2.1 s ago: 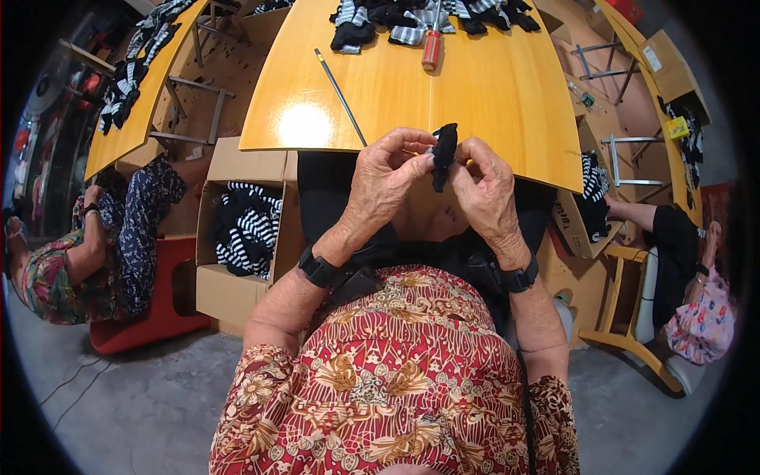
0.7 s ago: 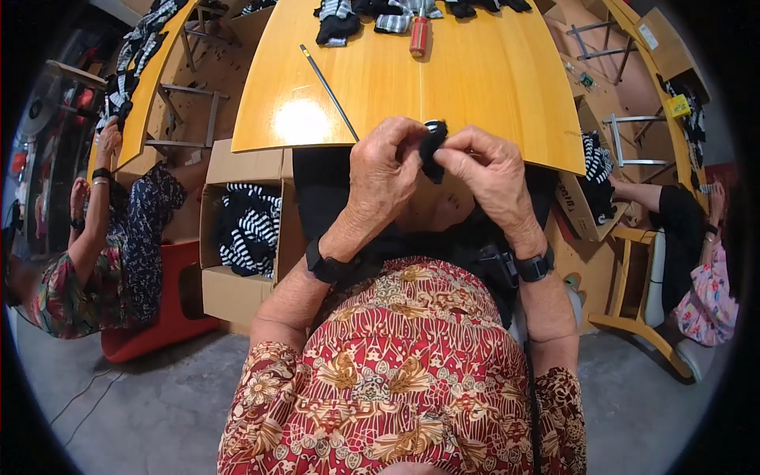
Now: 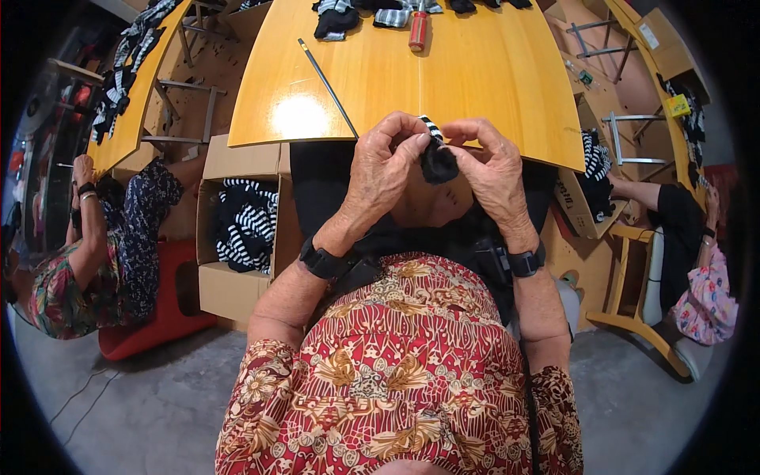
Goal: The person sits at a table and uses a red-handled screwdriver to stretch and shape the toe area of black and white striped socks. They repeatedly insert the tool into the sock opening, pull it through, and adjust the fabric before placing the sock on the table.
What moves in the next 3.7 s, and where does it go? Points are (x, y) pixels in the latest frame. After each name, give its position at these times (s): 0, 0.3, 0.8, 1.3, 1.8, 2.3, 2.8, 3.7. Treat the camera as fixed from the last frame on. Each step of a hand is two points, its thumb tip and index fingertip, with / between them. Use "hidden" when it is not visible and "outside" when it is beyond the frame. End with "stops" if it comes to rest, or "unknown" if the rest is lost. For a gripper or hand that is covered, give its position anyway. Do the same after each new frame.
black and white striped sock: (437, 154) (443, 162) (436, 152) (423, 174) (425, 138) (431, 136) (434, 132) (412, 137)
left hand: (429, 138)/(426, 138) (436, 142)/(434, 141) (435, 153)/(425, 135) (418, 154)/(416, 150) (418, 133)/(411, 129) (417, 136)/(423, 127) (429, 139)/(425, 132) (402, 136)/(399, 131)
right hand: (451, 148)/(449, 135) (451, 149)/(451, 138) (445, 142)/(447, 137) (435, 164)/(436, 158) (439, 153)/(442, 146) (442, 153)/(448, 138) (450, 132)/(454, 126) (430, 147)/(432, 132)

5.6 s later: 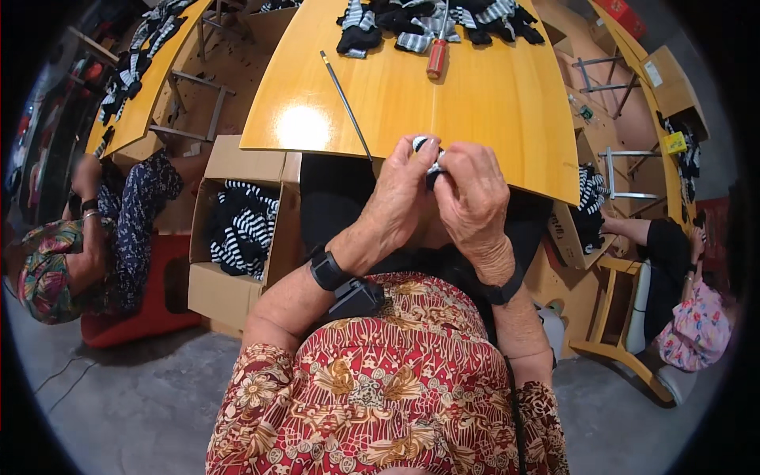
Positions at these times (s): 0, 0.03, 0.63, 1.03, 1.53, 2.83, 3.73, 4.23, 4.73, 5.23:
black and white striped sock: (432, 166) (434, 166) (452, 155) (445, 157) (444, 183) (420, 146) (410, 161) (358, 113) (334, 119) (313, 113)
red-handled screwdriver: (441, 39) (441, 39) (441, 39) (441, 39) (441, 39) (441, 39) (441, 39) (443, 36) (453, 43) (486, 168)
left hand: (433, 137)/(438, 135) (434, 138)/(439, 136) (442, 155)/(440, 151) (439, 155)/(435, 157) (438, 184)/(431, 180) (435, 154)/(440, 130) (399, 163)/(388, 78) (373, 112)/(376, 105) (366, 109)/(348, 98) (339, 101)/(333, 101)
right hand: (451, 174)/(447, 162) (452, 173)/(448, 162) (455, 161)/(466, 161) (452, 167)/(458, 162) (451, 182)/(450, 170) outside/(431, 463) (439, 166)/(434, 151) (436, 46)/(448, 40) (451, 53)/(459, 54) (519, 214)/(505, 159)

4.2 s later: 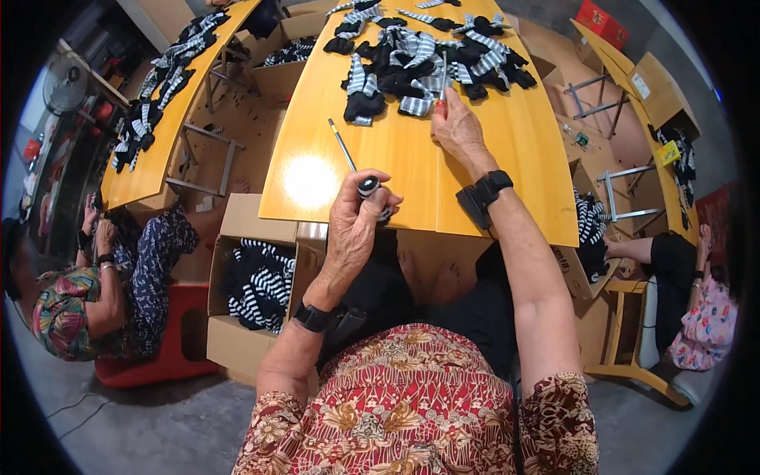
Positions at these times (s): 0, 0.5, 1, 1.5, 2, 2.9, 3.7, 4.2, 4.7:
black and white striped sock: (372, 191) (350, 196) (330, 191) (344, 207) (355, 203) (367, 210) (373, 227) (370, 208) (373, 215)
red-handled screwdriver: (443, 97) (452, 103) (486, 247) (476, 276) (466, 274) (516, 261) (517, 282) (488, 284) (500, 288)
left hand: (386, 191)/(388, 182) (378, 186)/(362, 176) (353, 180)/(348, 180) (368, 188)/(359, 177) (378, 193)/(370, 192) (382, 212)/(372, 211) (385, 232)/(376, 221) (382, 216)/(372, 207) (370, 217)/(377, 210)
right hand: (437, 110)/(448, 101) (451, 114)/(458, 113) (519, 281)/(506, 234) (509, 305)/(498, 267) (496, 307)/(484, 268) (553, 281)/(543, 257) (564, 300)/(542, 277) (534, 302)/(519, 280) (545, 303)/(529, 282)

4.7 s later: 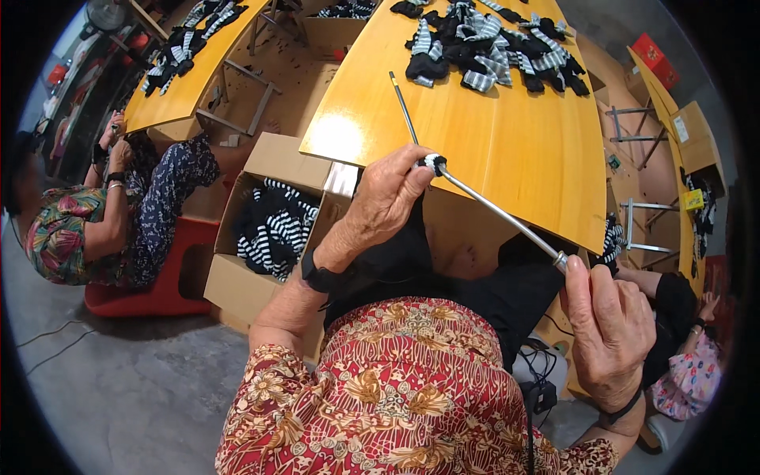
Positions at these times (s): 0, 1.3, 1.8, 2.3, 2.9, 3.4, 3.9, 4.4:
black and white striped sock: (432, 165) (422, 148) (426, 158) (424, 162) (435, 164) (413, 161) (413, 157) (407, 150)
red-handled screwdriver: (557, 256) (573, 254) (568, 254) (565, 258) (552, 251) (499, 241) (526, 233) (493, 240)
left hand: (432, 165)/(435, 162) (429, 157)/(428, 143) (416, 152)/(431, 152) (411, 151)/(430, 161) (419, 151)/(442, 165) (397, 138)/(427, 153) (401, 136)/(425, 155) (403, 148)/(418, 158)
right hand: (585, 285)/(581, 257) (588, 291)/(593, 261) (590, 292)/(586, 262) (588, 295)/(584, 268) (574, 286)/(572, 259) (507, 283)/(510, 248) (552, 271)/(548, 239) (509, 272)/(511, 239)

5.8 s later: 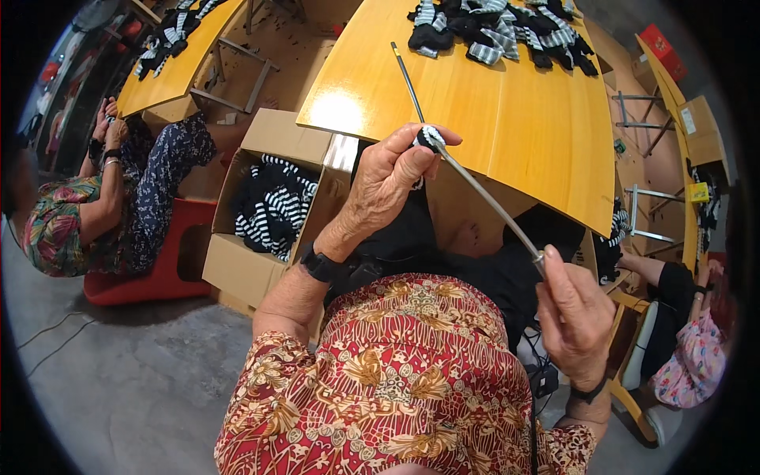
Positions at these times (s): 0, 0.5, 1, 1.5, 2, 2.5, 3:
black and white striped sock: (426, 142) (453, 166) (408, 133) (417, 150) (417, 146) (420, 148) (413, 158)
red-handled screwdriver: (534, 254) (534, 196) (523, 248) (523, 240) (506, 241) (530, 243) (551, 241)
left hand: (433, 148)/(450, 143) (437, 156)/(441, 138) (422, 142)/(424, 122) (413, 133)/(438, 130) (418, 137)/(440, 135) (422, 143)/(445, 151) (420, 159)/(435, 152)
right hand: (550, 286)/(550, 248) (539, 241)/(546, 201) (534, 286)/(537, 243) (543, 273)/(538, 239) (517, 279)/(520, 238) (545, 269)/(542, 238) (557, 278)/(563, 237)

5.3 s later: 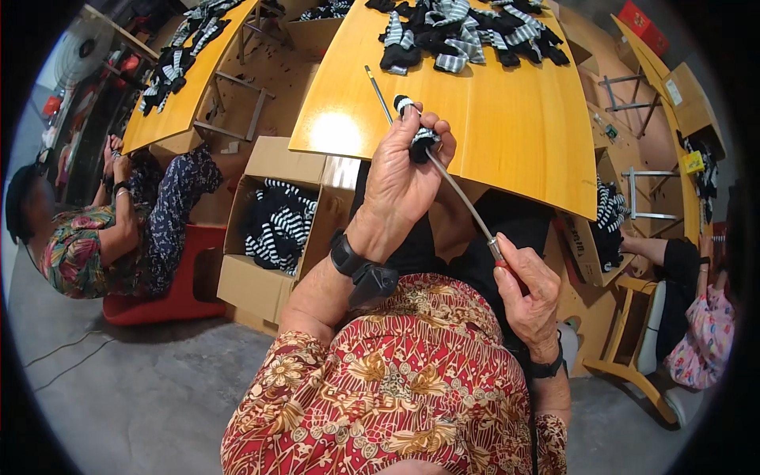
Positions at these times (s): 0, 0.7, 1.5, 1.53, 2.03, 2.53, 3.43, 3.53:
black and white striped sock: (417, 129) (430, 102) (392, 115) (394, 114) (402, 98) (386, 126) stops
red-handled screwdriver: (490, 239) (467, 184) (474, 223) (475, 221) (479, 212) (476, 227) stops
left hand: (406, 108)/(419, 108) (440, 111)/(461, 121) (350, 66)/(382, 58) (351, 67)/(383, 60) (347, 55)/(372, 38) (350, 64)/(393, 49) (341, 76)/(368, 51) (334, 74)/(366, 51)
right hand: (505, 269)/(503, 236) (477, 214)/(479, 182) (489, 259)/(486, 225) (489, 258)/(485, 224) (489, 246)/(486, 215) (490, 258)/(483, 228) stops

